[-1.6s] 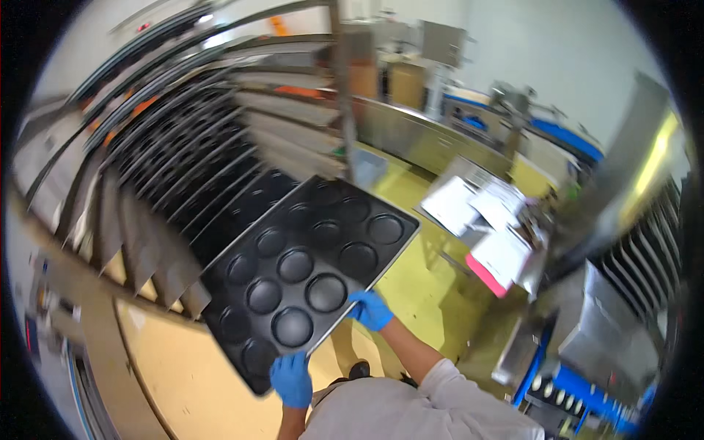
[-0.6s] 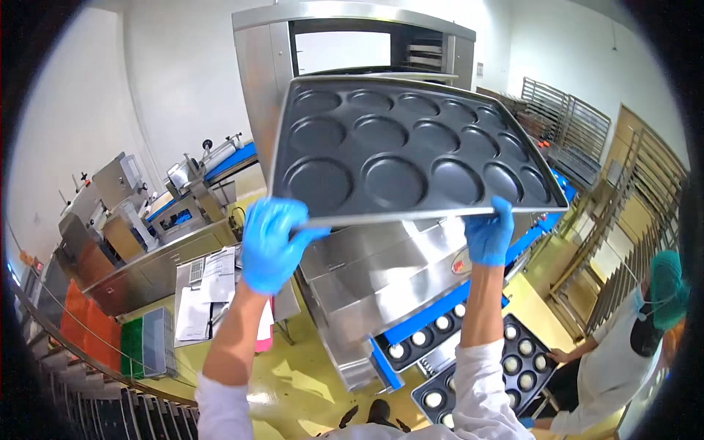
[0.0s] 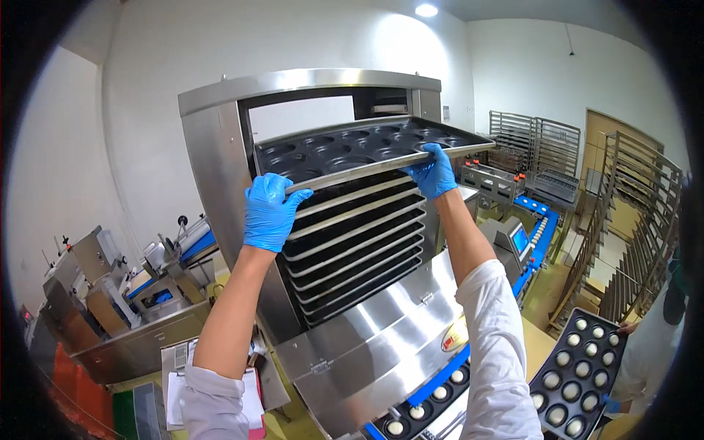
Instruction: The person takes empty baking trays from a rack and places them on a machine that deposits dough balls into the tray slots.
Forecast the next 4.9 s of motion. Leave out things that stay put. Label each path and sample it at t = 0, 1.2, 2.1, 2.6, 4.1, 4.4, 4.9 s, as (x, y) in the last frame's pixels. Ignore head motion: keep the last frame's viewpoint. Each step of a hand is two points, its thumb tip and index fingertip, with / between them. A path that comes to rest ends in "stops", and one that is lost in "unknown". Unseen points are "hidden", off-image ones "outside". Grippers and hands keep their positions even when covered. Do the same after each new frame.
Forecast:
white dough ball: hidden (419, 414) (428, 421) (438, 430) stops
white dough ball: hidden (479, 361) (479, 361) (479, 361) (479, 361) (499, 361) (496, 366)
left hand: (311, 194)/(292, 188) (218, 277)/(211, 274) outside outside outside outside outside
right hand: (428, 144)/(421, 142) outside (431, 421)/(436, 412) (437, 431)/(437, 426) (486, 378)/(487, 375) (490, 372)/(489, 370) (486, 378)/(494, 367)

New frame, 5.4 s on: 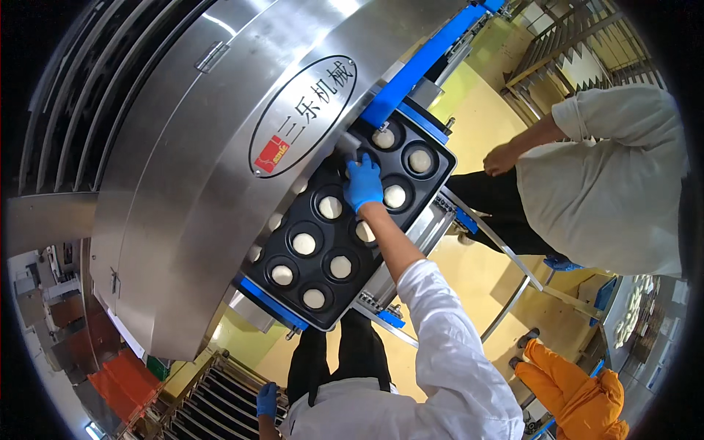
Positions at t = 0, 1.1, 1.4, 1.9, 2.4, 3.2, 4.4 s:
white dough ball: (383, 137) (418, 158) (427, 165) (454, 186) stops
left hand: (273, 386)/(275, 384) (272, 394)/(274, 391) (270, 395)/(274, 394) (270, 392)/(273, 392) (266, 381)/(268, 379) (258, 393)/(261, 391) (243, 388)/(245, 386)
right hand: (353, 181)/(350, 162) (411, 160)/(419, 150) (419, 167)/(423, 161) (437, 198)/(449, 189) (398, 263)/(398, 246) (361, 249)/(367, 232) (376, 290)/(376, 280)

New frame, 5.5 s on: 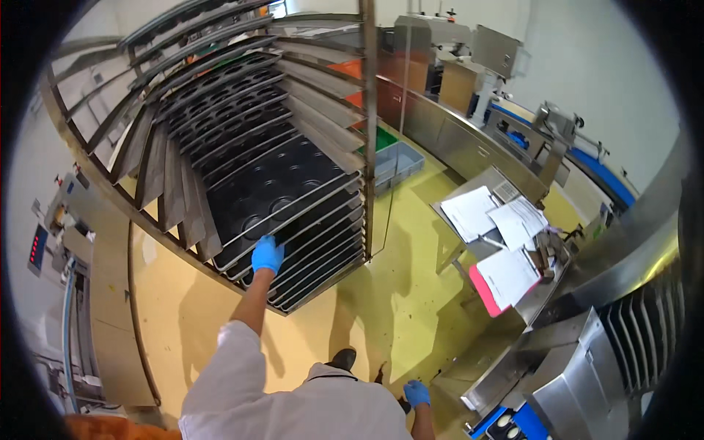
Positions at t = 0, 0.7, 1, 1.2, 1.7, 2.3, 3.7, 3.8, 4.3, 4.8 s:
black baking tray with round slots: (275, 196) (310, 236) (348, 264) (438, 286) hidden hidden hidden hidden hidden hidden
left hand: (292, 250)/(284, 246) (284, 297)/(281, 297) (281, 335)/(278, 334) (336, 343)/(336, 340) (627, 342)/(637, 344) unknown
right hand: (409, 393)/(413, 391) (334, 261)/(334, 259) (340, 317)/(345, 316) (404, 346)/(408, 342) unknown

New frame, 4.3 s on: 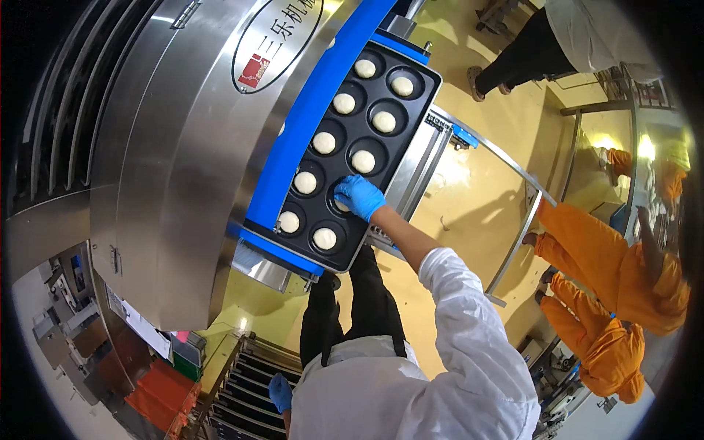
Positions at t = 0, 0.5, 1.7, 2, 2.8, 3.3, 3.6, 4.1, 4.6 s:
white dough ball: (403, 86) (403, 86) (400, 76) (403, 72) (416, 66) stops
white dough ball: (344, 103) (344, 103) (344, 103) (344, 103) (352, 110) (381, 115) (426, 142) stops
white dough ball: hidden hidden (294, 114) (294, 114) (294, 114) (294, 114) (294, 114) (364, 160) (368, 163)
right hand: (337, 197)/(337, 193) (358, 162)/(353, 157) (393, 87)/(391, 78) (399, 80)/(404, 71) (348, 118)/(344, 105) (372, 121)/(378, 106) (372, 176)/(371, 158) (368, 170)/(373, 153) (369, 170)/(364, 155)

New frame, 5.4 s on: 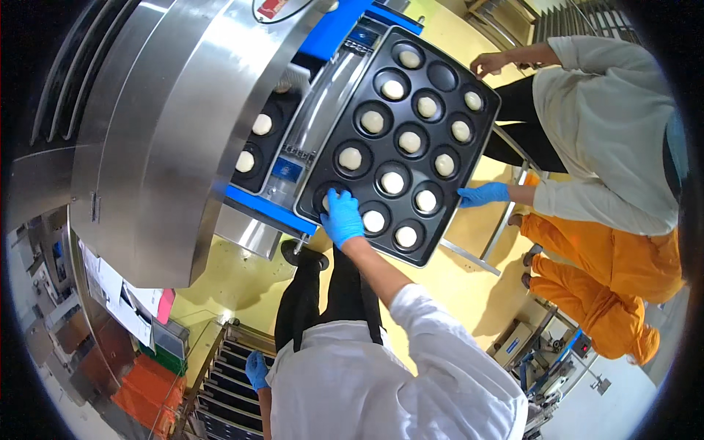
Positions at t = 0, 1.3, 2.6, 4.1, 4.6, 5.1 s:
black baking tray with round slots: hidden (242, 421) (252, 396) (177, 408) (141, 423) hidden
left hand: (258, 353)/(256, 350) (286, 418)/(283, 415) (318, 414)/(325, 408) (272, 381)/(275, 373) (209, 417)/(203, 412) (106, 400)/(82, 380)
right hand: (328, 211)/(334, 194) (260, 383)/(259, 372) (260, 390)/(259, 388) outside outside/(209, 438) (245, 185)/(265, 158)

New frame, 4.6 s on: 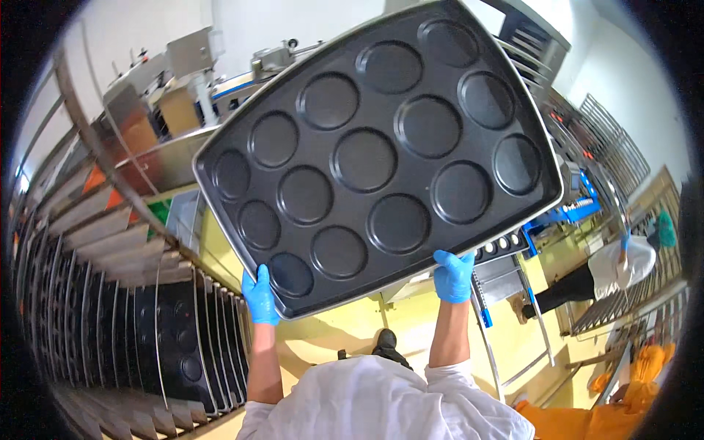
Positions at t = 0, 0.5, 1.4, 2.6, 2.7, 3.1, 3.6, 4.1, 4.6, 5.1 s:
black baking tray with round slots: (368, 163) (515, 142) (526, 52) hidden hidden hidden hidden hidden hidden hidden
white dough ball: hidden hidden hidden (511, 253) (511, 253) (511, 253) (511, 253) (513, 255) (509, 273) (516, 284)
left hand: (264, 268)/(264, 261) (434, 146)/(435, 132) (480, 29)/(480, 28) unknown
right hand: (438, 257)/(451, 224) (539, 208)/(542, 210) (557, 72)/(554, 72) (472, 291)/(472, 289) (461, 280)/(468, 272) (457, 274)/(470, 270) (479, 266)/(492, 264) (497, 258)/(505, 255) (505, 273)/(506, 274) (505, 266)/(509, 263)

